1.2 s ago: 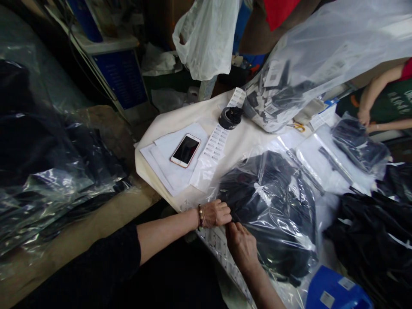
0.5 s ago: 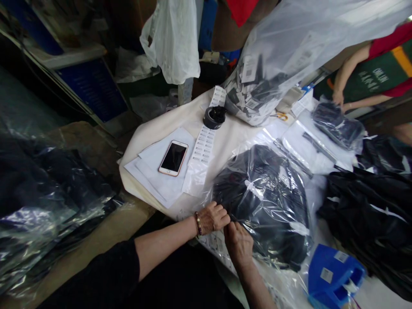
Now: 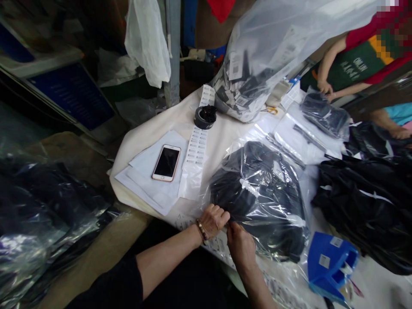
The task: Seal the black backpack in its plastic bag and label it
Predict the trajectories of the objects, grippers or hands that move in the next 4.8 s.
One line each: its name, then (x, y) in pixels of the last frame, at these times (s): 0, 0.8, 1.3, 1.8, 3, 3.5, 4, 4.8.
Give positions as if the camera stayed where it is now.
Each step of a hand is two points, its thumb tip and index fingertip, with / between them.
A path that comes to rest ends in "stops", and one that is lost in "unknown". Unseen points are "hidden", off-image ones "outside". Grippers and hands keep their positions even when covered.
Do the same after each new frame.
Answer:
black backpack in clear plastic bag: (259, 199) (262, 194) (272, 198) (275, 205) (346, 233) (270, 202) (286, 188) (265, 175)
left hand: (225, 217)/(224, 220) (219, 211)/(221, 217) (216, 210)/(220, 215) (241, 174)/(226, 168) (317, 208)/(310, 195) (238, 184)/(224, 168) (262, 176)/(261, 159) (252, 178)/(257, 161)
right hand: (233, 227)/(229, 232) (239, 215)/(240, 221) (245, 224)/(240, 222) (312, 224)/(303, 225) unknown

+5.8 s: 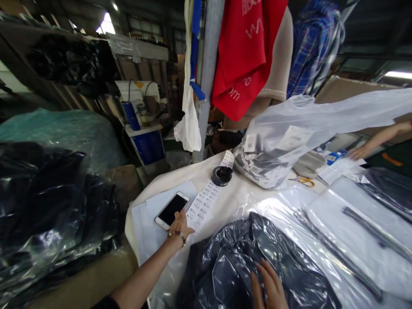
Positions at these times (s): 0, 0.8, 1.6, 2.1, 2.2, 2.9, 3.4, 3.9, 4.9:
small white barcode sticker: hidden hidden (201, 233) (207, 235) (216, 237) (251, 301) (280, 267) (279, 275) (279, 279)
left hand: (191, 231)/(186, 216) (199, 241)/(197, 244) (193, 244)/(195, 245) (196, 217)/(191, 227) (195, 215)/(191, 222) (256, 297)/(244, 297) (283, 261)/(277, 263) (281, 271)/(280, 270) (281, 276)/(278, 273)

